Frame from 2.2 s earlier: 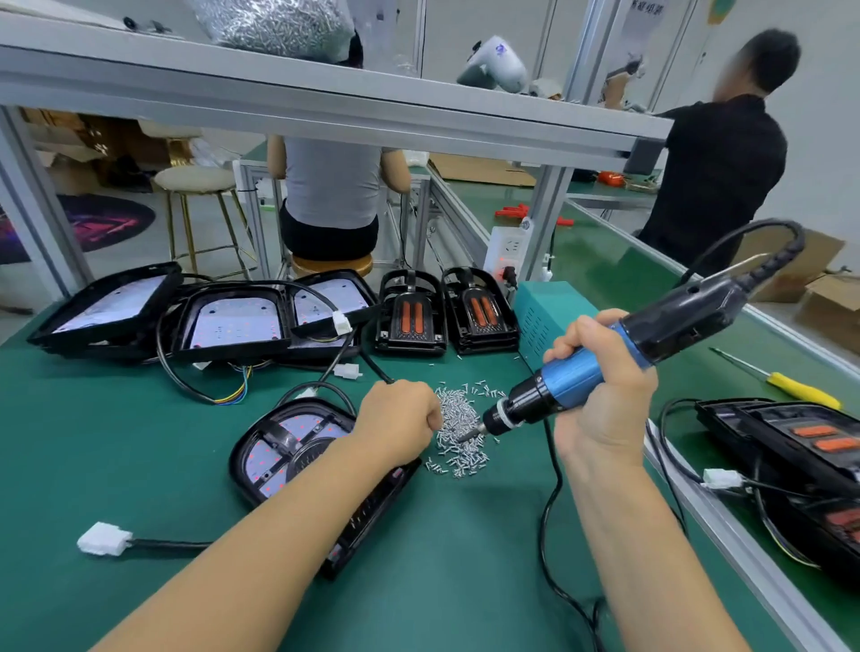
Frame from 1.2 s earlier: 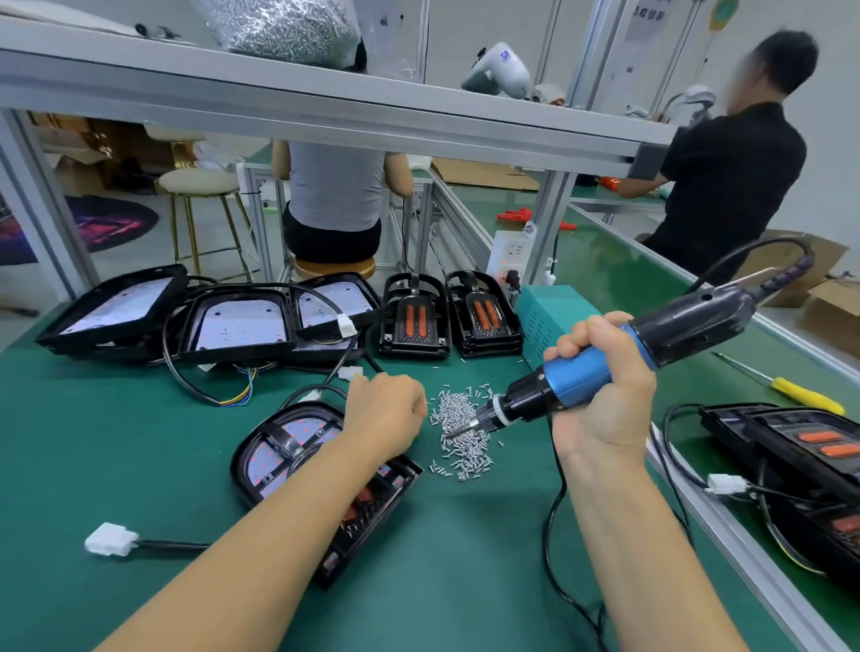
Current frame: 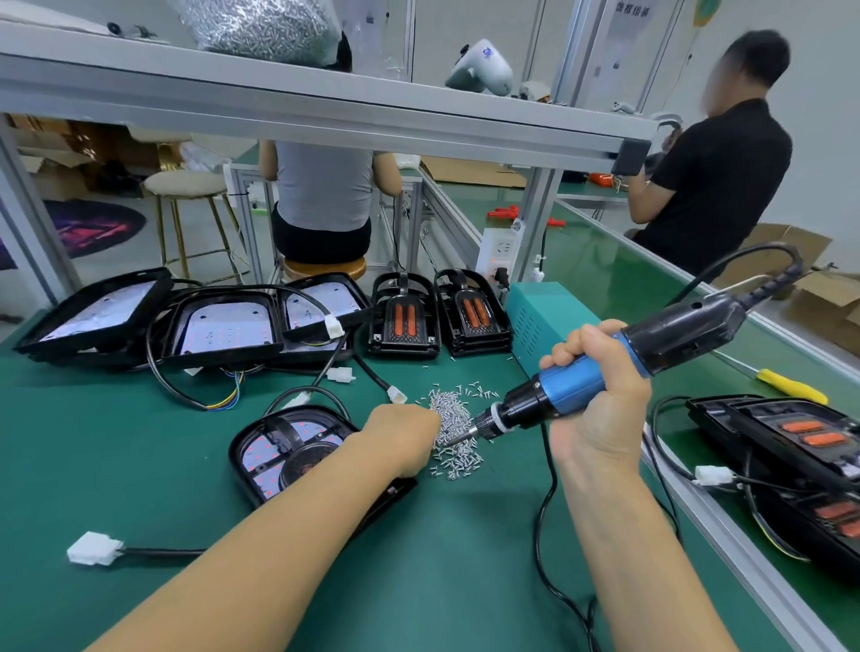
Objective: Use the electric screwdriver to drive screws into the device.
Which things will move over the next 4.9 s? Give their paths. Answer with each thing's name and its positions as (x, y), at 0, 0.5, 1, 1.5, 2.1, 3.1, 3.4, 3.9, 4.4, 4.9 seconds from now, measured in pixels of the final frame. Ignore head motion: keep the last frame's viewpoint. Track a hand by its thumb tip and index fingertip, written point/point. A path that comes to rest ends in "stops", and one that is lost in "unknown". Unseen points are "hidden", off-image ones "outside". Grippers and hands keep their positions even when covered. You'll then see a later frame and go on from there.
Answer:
blue and black electric screwdriver: (598, 372) (598, 368) (517, 356) (426, 351) (337, 360) (552, 385) (556, 386) (548, 388) (562, 378) (515, 372)
small silver screw: hidden hidden (334, 444) (265, 445) (212, 489) hidden hidden hidden hidden hidden
left hand: (403, 430)/(405, 442) (414, 428)/(409, 438) (308, 432)/(317, 422) (258, 454)/(266, 446) (238, 465)/(237, 470) (393, 402)/(399, 411) (404, 411)/(413, 430) (392, 435)/(398, 427) (402, 404)/(404, 415) (342, 479)/(346, 465)
right hand: (570, 335)/(598, 337) (571, 329)/(598, 330) (506, 313)/(523, 318) (416, 304)/(429, 305) (288, 345)/(309, 335) (518, 353)/(546, 347) (521, 355)/(549, 353) (517, 354)/(547, 353) (533, 346)/(562, 338) (498, 330)/(518, 326)

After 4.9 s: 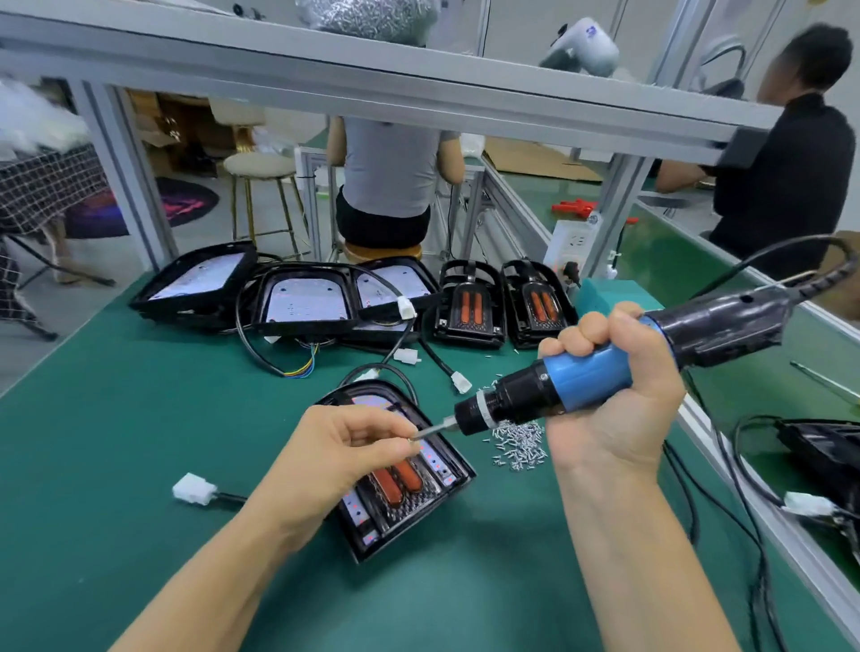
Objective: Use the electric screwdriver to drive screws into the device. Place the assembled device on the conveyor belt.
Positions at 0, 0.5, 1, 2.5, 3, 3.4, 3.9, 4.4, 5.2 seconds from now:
blue and black electric screwdriver: (609, 367) (515, 399) (457, 414) (718, 441) (653, 449) (630, 451) (630, 467) stops
black lamp device with orange strips: (390, 468) (390, 468) (390, 468) (390, 468) (390, 468) (390, 468) (390, 468) (379, 464) (390, 450)
small silver screw: (415, 437) (346, 505) hidden hidden hidden hidden hidden hidden hidden
left hand: (420, 455)/(423, 442) (337, 482)/(348, 484) (359, 495)/(376, 497) (501, 423)/(509, 429) (619, 525)/(626, 508) (566, 483)/(602, 467) (275, 443)/(294, 427) (346, 483)/(333, 443) (288, 456)/(296, 481)
right hand: (596, 321)/(617, 319) (493, 358)/(516, 342) (420, 392)/(439, 364) (656, 404)/(682, 416) (598, 419)/(637, 432) (614, 401)/(634, 442) (633, 393)/(660, 433) (388, 466)/(399, 458) (398, 479)/(417, 439)

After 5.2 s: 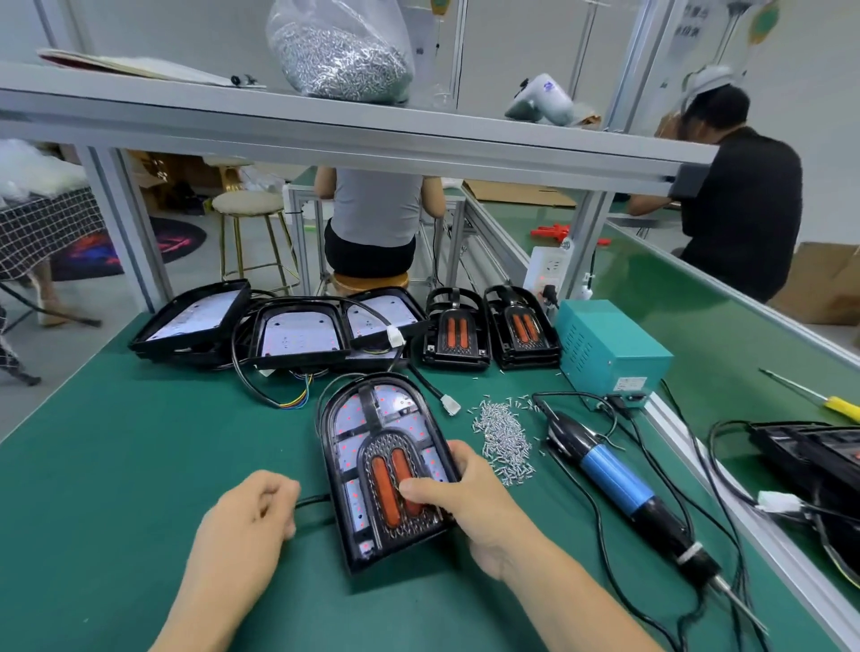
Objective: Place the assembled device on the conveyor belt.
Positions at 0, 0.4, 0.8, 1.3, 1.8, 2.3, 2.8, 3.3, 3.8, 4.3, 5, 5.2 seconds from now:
black lamp device with orange strips: (390, 470) (362, 456) (416, 496) (546, 413) (671, 385) (761, 366) outside outside (830, 408) (830, 414) (803, 401) (803, 401)
left hand: (293, 482)/(301, 505) (336, 433)/(364, 438) unknown
right hand: (398, 498)/(415, 459) (372, 477)/(382, 444) (463, 381)/(470, 372) (549, 439)/(534, 427) (659, 402)/(588, 403) (737, 388)/(746, 353) outside (835, 397)/outside (810, 385)/(805, 405) (794, 382)/(798, 399) (543, 339)/(551, 316) (474, 352)/(484, 328)

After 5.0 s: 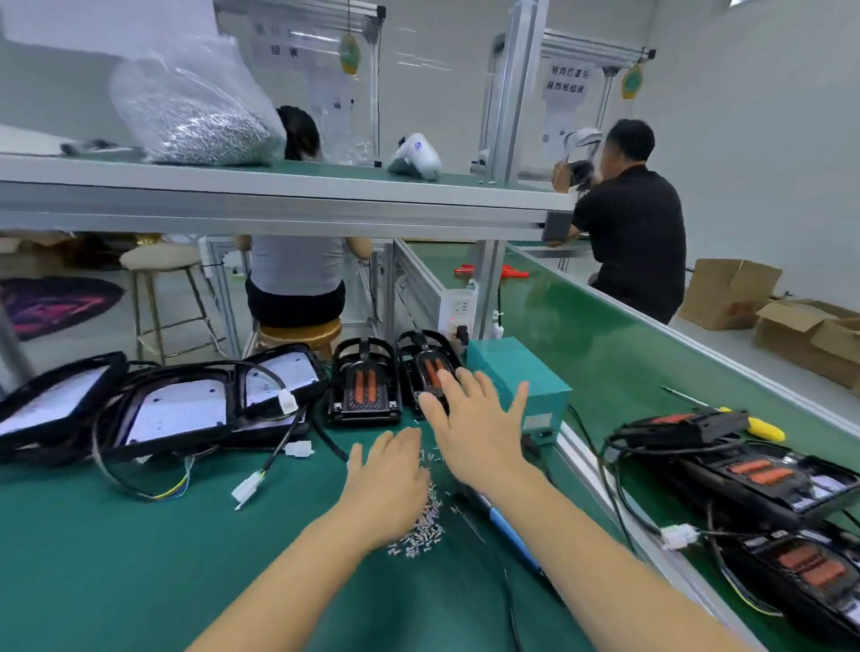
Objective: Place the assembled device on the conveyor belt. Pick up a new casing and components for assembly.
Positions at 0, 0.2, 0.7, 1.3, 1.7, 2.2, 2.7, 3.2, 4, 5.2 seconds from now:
black casing with white LED board: (177, 410) (177, 410) (177, 410) (159, 398) (231, 468) (254, 542) (203, 623) (240, 607) (245, 576) (241, 587)
black cover frame with orange strips: (434, 370) (434, 370) (434, 370) (434, 370) (434, 370) (434, 370) (434, 370) (434, 370) (420, 363) (245, 574)
left hand: (417, 458)/(414, 419) (341, 463)/(341, 417) (173, 450)/(150, 396) (132, 468)/(139, 429) (214, 572)/(212, 519) (121, 521)/(106, 501) (149, 573)/(86, 528) (143, 599)/(111, 533) (141, 564)/(141, 526) (124, 503)/(160, 515)
right hand: (426, 391)/(438, 364) (355, 415)/(371, 384) (279, 443)/(299, 414) (236, 424)/(236, 424) (255, 473)/(242, 458) (279, 546)/(264, 532) (237, 594)/(227, 559) (305, 454)/(320, 455) (395, 397)/(400, 397) (327, 528)/(334, 538)

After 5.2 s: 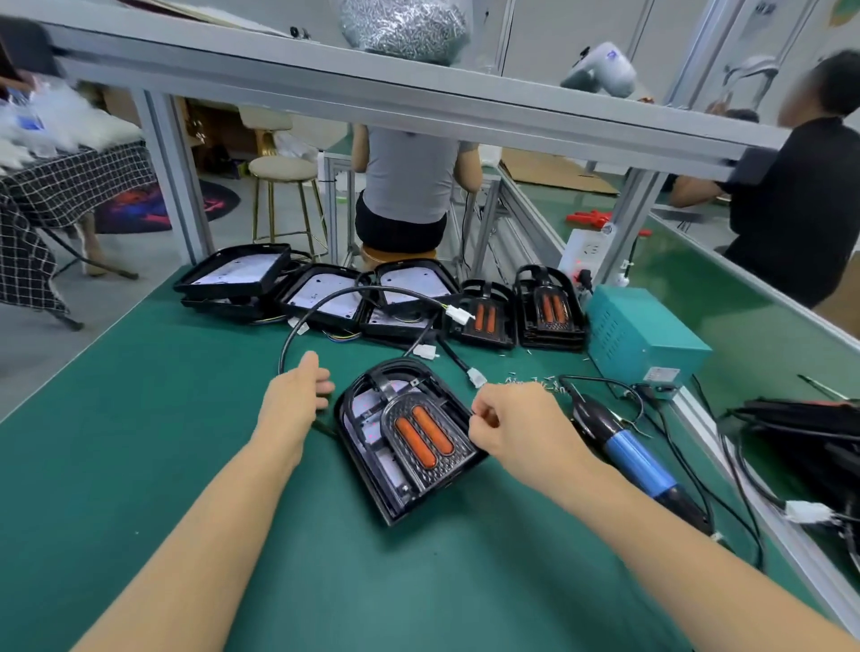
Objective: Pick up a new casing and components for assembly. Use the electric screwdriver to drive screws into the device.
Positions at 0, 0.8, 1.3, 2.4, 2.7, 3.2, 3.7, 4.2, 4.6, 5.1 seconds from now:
blue and black electric screwdriver: (640, 464) (640, 464) (629, 456) (617, 443) (645, 417) (652, 371) (654, 351) (611, 324) (596, 317) (592, 315)
black casing with white LED board: (407, 441) (409, 448) (413, 454) (414, 464) stops
black cover frame with orange strips: (417, 430) (420, 443) (417, 463) stops
left hand: (315, 356)/(335, 374) (349, 403)/(359, 388) (351, 386)/(355, 367) (475, 409)/(475, 408) (457, 392)/(463, 398) (463, 404)/(470, 404) (473, 387)/(474, 382) (431, 399)/(442, 392) (431, 403)/(440, 390) (440, 407)/(447, 396)
right hand: (480, 414)/(484, 424) (475, 421)/(466, 415) (605, 457)/(618, 431) (612, 476)/(621, 422) (617, 437)/(628, 411) (598, 368)/(623, 359) (600, 327)/(623, 325) (589, 278)/(601, 294) (570, 271)/(591, 287) (562, 273)/(588, 288)

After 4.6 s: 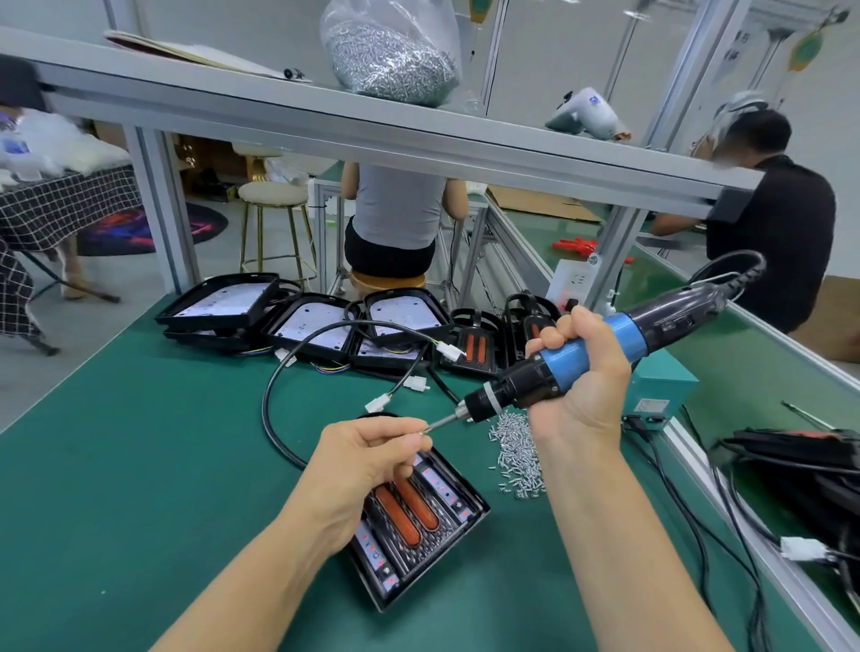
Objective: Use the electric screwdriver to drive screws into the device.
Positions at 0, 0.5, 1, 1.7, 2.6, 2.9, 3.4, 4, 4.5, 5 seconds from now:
blue and black electric screwdriver: (587, 356) (585, 356) (590, 356) (594, 364) (597, 350) (606, 351) (610, 353) (599, 354) (520, 355) (490, 349)
small silver screw: (425, 432) (428, 435) (428, 434) (429, 428) (420, 427) (426, 425) (429, 425) (425, 420) (395, 446) (392, 446)
left hand: (422, 443)/(432, 430) (432, 447)/(439, 436) (429, 446)/(432, 431) (429, 432)/(432, 406) (415, 436)/(423, 426) (422, 438)/(430, 427) (427, 436)/(437, 426) (416, 424)/(418, 398) (351, 444)/(335, 447) (347, 462)/(345, 449)
right hand: (561, 310)/(581, 326) (552, 313)/(579, 329) (558, 312)/(582, 322) (565, 322)/(591, 336) (589, 300)/(599, 293) (591, 306)/(595, 276) (592, 313)/(598, 286) (578, 316)/(591, 290) (494, 334)/(511, 306) (463, 337)/(484, 306)

